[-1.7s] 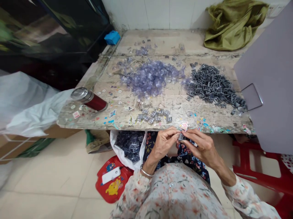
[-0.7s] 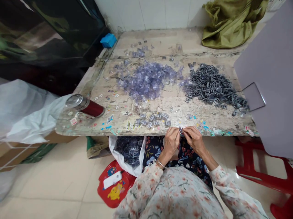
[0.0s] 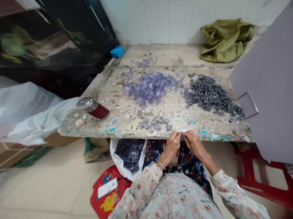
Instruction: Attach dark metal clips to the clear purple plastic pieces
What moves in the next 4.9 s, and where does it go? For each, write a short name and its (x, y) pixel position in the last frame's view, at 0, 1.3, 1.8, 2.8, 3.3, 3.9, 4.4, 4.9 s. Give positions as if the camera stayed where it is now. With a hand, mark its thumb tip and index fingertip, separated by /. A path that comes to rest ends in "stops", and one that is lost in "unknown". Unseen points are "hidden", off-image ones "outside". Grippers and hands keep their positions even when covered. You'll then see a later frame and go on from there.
dark clip with clear purple cover: (181, 134) (169, 127) stops
small dark metal clip: hidden hidden (200, 131) (187, 131) (184, 135) (184, 134) (184, 136) (184, 137)
left hand: (179, 137)/(183, 139) (187, 133)/(186, 136) (191, 129)/(192, 132) (186, 130)/(187, 128) (186, 132)/(188, 133) (185, 133)/(188, 135) (184, 135)/(190, 137) (185, 138)/(190, 141)
right hand: (185, 136)/(182, 139) (188, 135)/(186, 132) (201, 133)/(200, 133) (191, 131)/(190, 132) (189, 142)/(185, 136) (188, 142)/(185, 136) (187, 141)/(184, 130) (187, 142)/(182, 135)

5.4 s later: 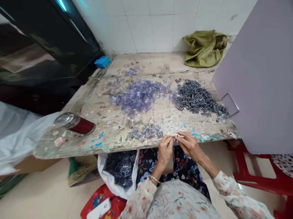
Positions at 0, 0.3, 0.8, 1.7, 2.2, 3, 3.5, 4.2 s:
small dark metal clip: (174, 138) (174, 138) (175, 140) (169, 132) stops
small dark metal clip: hidden hidden hidden hidden hidden (183, 133) (182, 133) (177, 139)
clear purple plastic piece: hidden hidden hidden (177, 136) (175, 138) (171, 143) (172, 144) (169, 142)
left hand: (173, 138)/(177, 141) (173, 140)/(177, 140) (173, 141)/(176, 144) (177, 134)/(178, 133) (175, 136)/(175, 137) (173, 141)/(174, 143) stops
right hand: (180, 142)/(174, 138) (179, 140)/(175, 137) (177, 141)/(174, 140) (178, 134)/(176, 135) (210, 118)/(207, 116) (185, 131)/(186, 135) (185, 129)/(184, 131) (181, 143)/(176, 140)

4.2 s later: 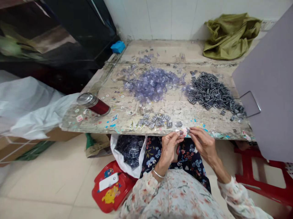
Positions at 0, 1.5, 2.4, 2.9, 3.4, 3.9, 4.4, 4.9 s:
small dark metal clip: (189, 131) (181, 135) (187, 130) (187, 131) (186, 129) hidden hidden hidden
bunch of assembled clips: (155, 120) (155, 120) (155, 120) (155, 120) (155, 120) (151, 120) (122, 136) hidden
left hand: (182, 132)/(183, 134) (178, 141)/(184, 132) (186, 132)/(188, 131) (185, 133)/(188, 132) (182, 130)/(185, 131) (141, 114)/(147, 114) (106, 132)/(115, 130) (122, 143)/(123, 141)
right hand: (192, 135)/(188, 132) (182, 141)/(182, 136) (190, 132)/(187, 130) (190, 132)/(187, 131) (183, 132)/(188, 123) (147, 128)/(149, 113) (119, 145)/(116, 130) (129, 147)/(123, 143)

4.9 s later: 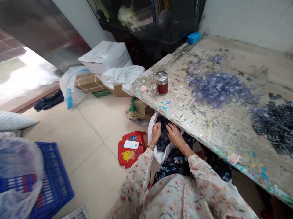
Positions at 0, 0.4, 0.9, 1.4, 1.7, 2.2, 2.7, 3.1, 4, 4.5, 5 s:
handful of clear purple plastic pieces: hidden hidden hidden hidden hidden hidden (220, 98) (220, 110) (244, 132) stops
clear purple plastic piece: hidden hidden hidden hidden hidden hidden hidden hidden (274, 142) (242, 157) (240, 153)
left hand: (164, 126)/(163, 124) (177, 134)/(174, 126) (185, 139)/(184, 130) (180, 138)/(182, 131) (186, 130)/(189, 128) (202, 100)/(194, 92) (215, 97)/(211, 93) (221, 114)/(223, 108) (235, 128)/(231, 118) (252, 158)/(245, 158) (246, 152)/(240, 152)
right hand: (169, 133)/(166, 126) (181, 145)/(178, 141) (188, 150)/(186, 151) (189, 156)/(185, 155) (212, 151)/(205, 151) (259, 103)/(259, 102) (229, 97)/(231, 96) (230, 109)/(227, 108) (282, 144)/(269, 139) (241, 159)/(237, 153) (254, 154)/(248, 149)

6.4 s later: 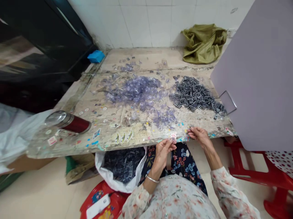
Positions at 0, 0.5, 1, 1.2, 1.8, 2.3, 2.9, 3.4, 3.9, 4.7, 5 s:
small dark metal clip: (189, 132) (187, 132) (188, 131) (188, 132) (185, 133) (170, 145) (170, 148) (170, 147) (171, 146) (166, 139) (163, 137)
left hand: (174, 139)/(175, 142) (170, 141)/(172, 144) (170, 143)/(172, 145) (170, 143)/(172, 145) (170, 142)/(172, 146) (169, 144)/(173, 148) (170, 147)/(174, 149) (169, 148)/(175, 149) (170, 144)/(174, 146) (163, 139)/(166, 136) (161, 139)/(164, 138)
right hand: (190, 127)/(190, 130) (189, 137)/(184, 132) (189, 134)/(186, 130) (189, 132)/(186, 131) (186, 135)/(182, 133) (176, 152)/(169, 147) (174, 153)/(169, 141) (173, 153)/(169, 144) (174, 149)/(168, 144) (167, 138)/(165, 139) (170, 133)/(169, 132)

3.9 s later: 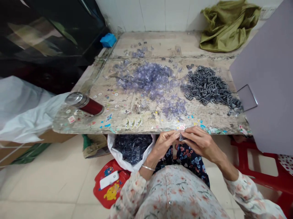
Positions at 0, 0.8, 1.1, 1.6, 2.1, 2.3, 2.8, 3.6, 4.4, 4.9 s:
small dark metal clip: (181, 137) (174, 129) (172, 127) (152, 119) stops
clear purple plastic piece: hidden hidden hidden (182, 121) (178, 125) (180, 124) (182, 128) (181, 129) (175, 131) (176, 132)
handful of dark metal clips: hidden hidden hidden hidden hidden hidden (207, 94) (199, 114) (196, 112) (196, 112)
left hand: (181, 134)/(184, 137) (171, 129)/(175, 127) (169, 129)/(173, 128) (148, 120)/(150, 118) (180, 124)/(180, 123) (181, 124)/(180, 123) (184, 127)/(184, 127) (182, 126)/(182, 128) (177, 129)/(177, 131) (178, 130)/(177, 132)
right hand: (185, 140)/(179, 134) (176, 128)/(173, 130) (179, 124)/(178, 123) (182, 121)/(182, 121) (179, 128)/(178, 128) (209, 120)/(206, 120) (198, 97)/(204, 89) (205, 111)/(208, 105) (198, 110)/(196, 110) (202, 115)/(202, 116)

